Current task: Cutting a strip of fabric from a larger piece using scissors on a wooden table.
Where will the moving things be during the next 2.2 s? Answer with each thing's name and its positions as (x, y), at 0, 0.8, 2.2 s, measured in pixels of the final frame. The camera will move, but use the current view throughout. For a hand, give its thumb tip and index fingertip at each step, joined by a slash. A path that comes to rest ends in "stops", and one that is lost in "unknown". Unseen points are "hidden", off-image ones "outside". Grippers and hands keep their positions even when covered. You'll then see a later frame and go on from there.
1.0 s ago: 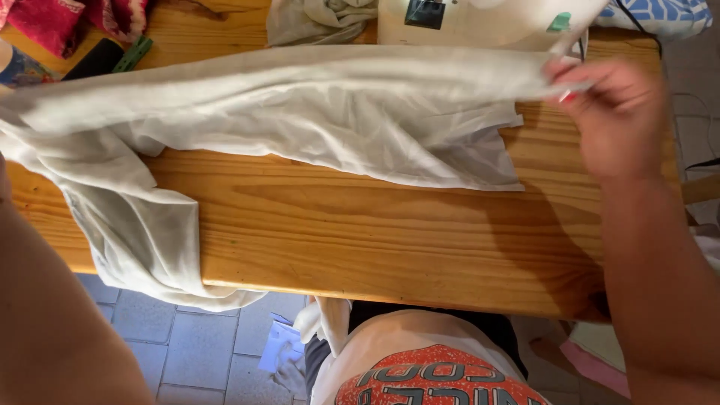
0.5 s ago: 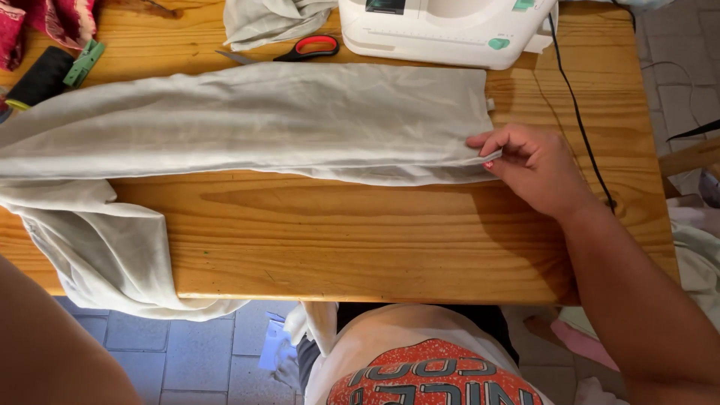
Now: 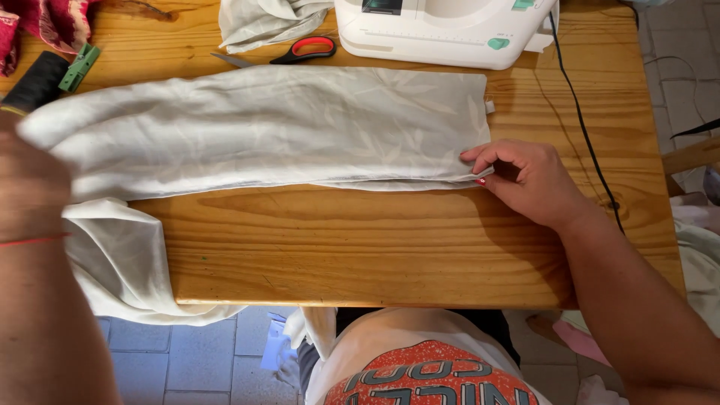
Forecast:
right hand: (477, 179)/(476, 175) (534, 159)/(517, 142) (497, 154)/(500, 148)

